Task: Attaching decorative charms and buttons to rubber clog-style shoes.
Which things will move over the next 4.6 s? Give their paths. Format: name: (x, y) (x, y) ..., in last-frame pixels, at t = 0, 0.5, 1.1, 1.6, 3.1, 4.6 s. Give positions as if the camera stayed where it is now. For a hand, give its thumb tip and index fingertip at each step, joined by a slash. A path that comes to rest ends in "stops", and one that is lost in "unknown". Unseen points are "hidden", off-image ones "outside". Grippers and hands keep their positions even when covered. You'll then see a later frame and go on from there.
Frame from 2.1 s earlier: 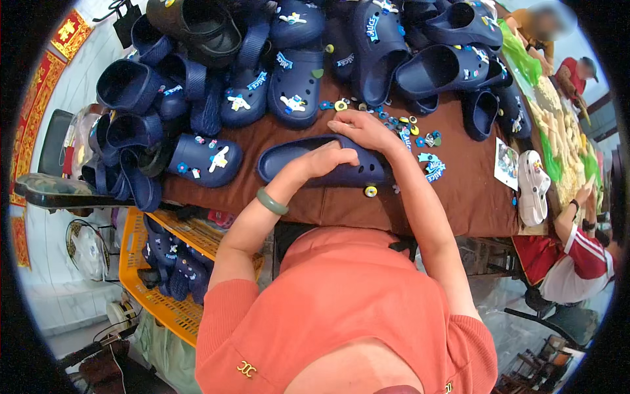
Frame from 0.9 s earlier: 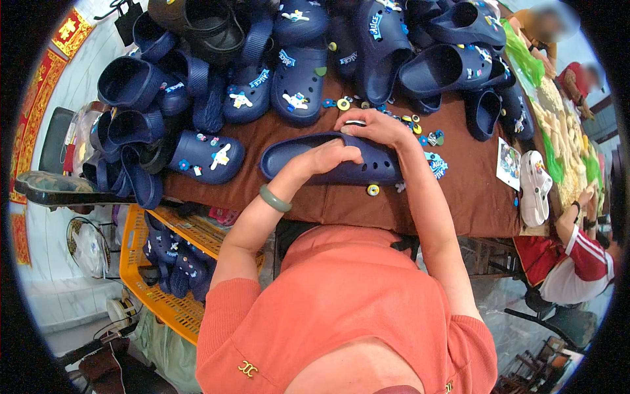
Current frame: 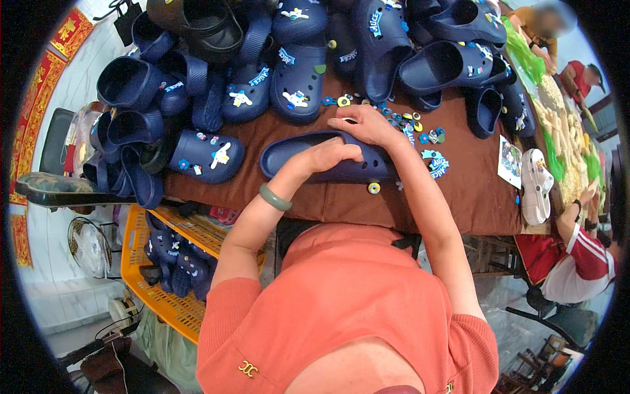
white cartoon character charm: (349, 121) (347, 119) (348, 119) (347, 118) (398, 119) (374, 126)
left hand: (358, 157)/(357, 165) (356, 161)/(359, 163) (357, 159)/(357, 166) (357, 161)/(358, 167) (344, 139)/(354, 144) (354, 139)/(366, 145)
right hand: (332, 124)/(340, 123) (338, 125)/(347, 125) (333, 124)/(342, 124) (337, 116)/(344, 119) (407, 108)/(396, 103) (388, 131)/(383, 124)

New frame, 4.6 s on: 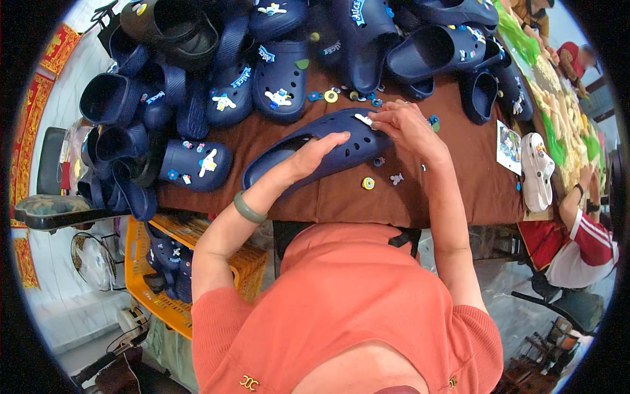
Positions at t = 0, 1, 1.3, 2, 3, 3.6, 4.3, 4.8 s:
white cartoon character charm: (364, 119) (364, 117) (368, 124) (381, 133) (367, 119) stops
small pale figure charm: (397, 178) (397, 178) (397, 178) (397, 178) (393, 178) (372, 141) (365, 137) (362, 138)
left hand: (343, 135)/(357, 140) (343, 136)/(355, 140) (342, 139)/(354, 141) (351, 168)/(366, 147) (327, 143)/(335, 146) (334, 142)/(340, 149) stops
right hand: (379, 124)/(373, 116) (366, 115)/(369, 111) (369, 119)/(371, 116) (379, 134)/(379, 116) (394, 183)/(396, 175) (373, 146)/(374, 139) (372, 146)/(373, 137) (369, 150)/(367, 136)

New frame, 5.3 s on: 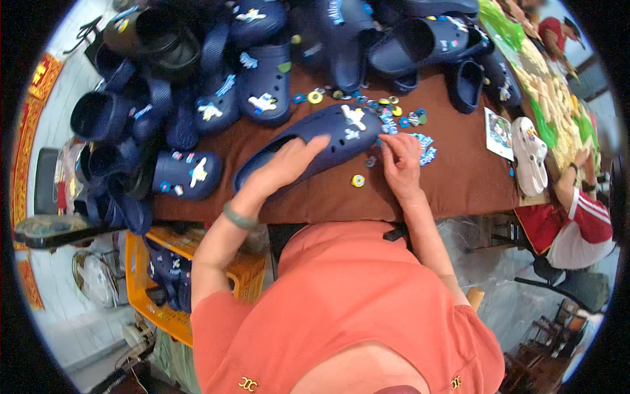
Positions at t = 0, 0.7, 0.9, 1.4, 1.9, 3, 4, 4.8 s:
left hand: (327, 144)/(321, 150) (382, 346)/(408, 331) (384, 338)/(407, 322) (362, 357)/(384, 342) (353, 366)/(371, 351) (348, 379)/(355, 361) (375, 379)/(372, 358) (396, 363)/(376, 345)

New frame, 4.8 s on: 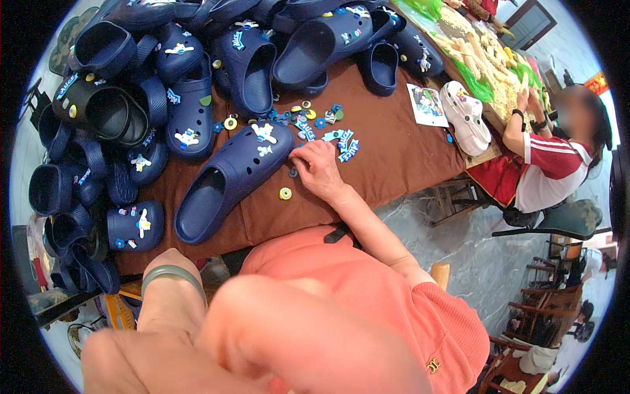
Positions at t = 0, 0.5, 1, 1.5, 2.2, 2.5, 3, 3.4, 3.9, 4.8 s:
navy clog with white, yellow and blue charms: (233, 177) (233, 177) (233, 177) (242, 166) (240, 168) (240, 169) (240, 169) (239, 165) (239, 168) (234, 188)
white cartoon character charm: (264, 132) (264, 132) (264, 132) (275, 128) (277, 127) (277, 128) (277, 128) (275, 127) (273, 129) (278, 167)
small pale figure charm: (264, 151) (264, 151) (264, 151) (274, 146) (275, 145) (276, 145) (275, 145) (273, 145) (272, 147) (269, 187)
round yellow charm: (285, 193) (285, 193) (284, 193) (277, 180) (266, 158) (275, 157) (266, 163) (263, 163) (264, 163) (254, 204)
blue flower charm: hidden hidden hidden hidden hidden hidden hidden hidden (306, 149) (320, 138)
left hand: (338, 365)/(305, 351) (110, 162)/(88, 177) (198, 166)/(192, 187) (234, 155)/(245, 153) (237, 152)/(248, 147) (238, 152)/(248, 147) (236, 152)/(248, 147) (258, 168)/(260, 162) (266, 170)/(250, 163) (247, 214)/(254, 177)

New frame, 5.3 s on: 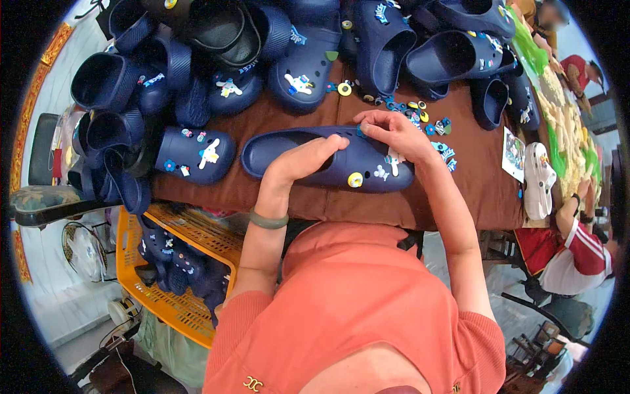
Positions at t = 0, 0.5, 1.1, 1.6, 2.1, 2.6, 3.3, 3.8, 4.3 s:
navy clog with white, yellow and blue charms: (330, 158) (342, 152) (343, 151) (349, 147) (350, 144) (346, 148) (338, 147) (337, 147) (340, 142)
white cartoon character charm: (395, 163) hidden hidden hidden (408, 150) (413, 156) hidden hidden hidden
small pale figure charm: (381, 172) (399, 179) (398, 182) (396, 175) (394, 170) (398, 174) hidden hidden hidden
round yellow charm: (355, 179) (375, 189) (374, 192) (373, 184) (369, 182) (374, 186) (377, 187) (376, 187) hidden
blue flower charm: (362, 126) (383, 132) (382, 136) (380, 130) (370, 126) (377, 133) (362, 142) (360, 143) (356, 141)
left hand: (341, 141)/(347, 148) (367, 170)/(376, 142) (368, 174)/(377, 142) (362, 161)/(370, 146) (351, 161)/(358, 148) (362, 173)/(367, 149) (368, 177)/(376, 154) (369, 175)/(378, 151) (364, 173)/(370, 148)
right hand: (362, 130)/(360, 129) (389, 129)/(390, 126) (389, 148)/(390, 136) (403, 143)/(405, 131) (453, 143)/(455, 137) (430, 133)/(433, 123) (367, 138)/(367, 129) (369, 159)/(365, 142) (365, 159)/(363, 139)

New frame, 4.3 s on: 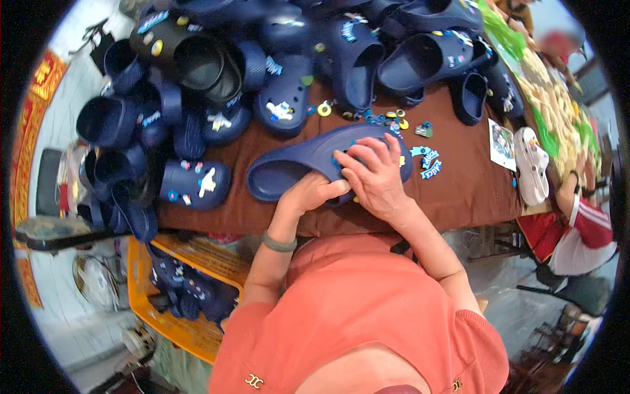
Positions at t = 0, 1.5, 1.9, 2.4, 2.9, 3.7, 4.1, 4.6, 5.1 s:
navy clog with white, yellow and blue charms: (325, 161) outside outside (333, 15) stops
navy clog with flower and bunny charms: (470, 97) (470, 97) (470, 97) (470, 97) (485, 92) (379, 179) (327, 185) stops
navy clog with small colorful charms: (428, 59) (428, 59) (428, 59) (428, 59) (428, 59) (428, 59) (428, 59) (429, 106) (455, 115)
left hand: (347, 186)/(352, 162) outside outside (458, 66)/(447, 57) (480, 97)/(479, 92) (290, 213)/(306, 206) (261, 196)/(270, 193) (335, 106)/(337, 98) (322, 67)/(329, 55)
right hand: (346, 173)/(341, 155) (389, 169)/(391, 161) (382, 169)/(384, 164) (379, 169)/(380, 166) (384, 170)/(386, 164) (385, 177)/(387, 156) (394, 171)/(394, 161) (438, 131)/(436, 123) (384, 110)/(384, 97)

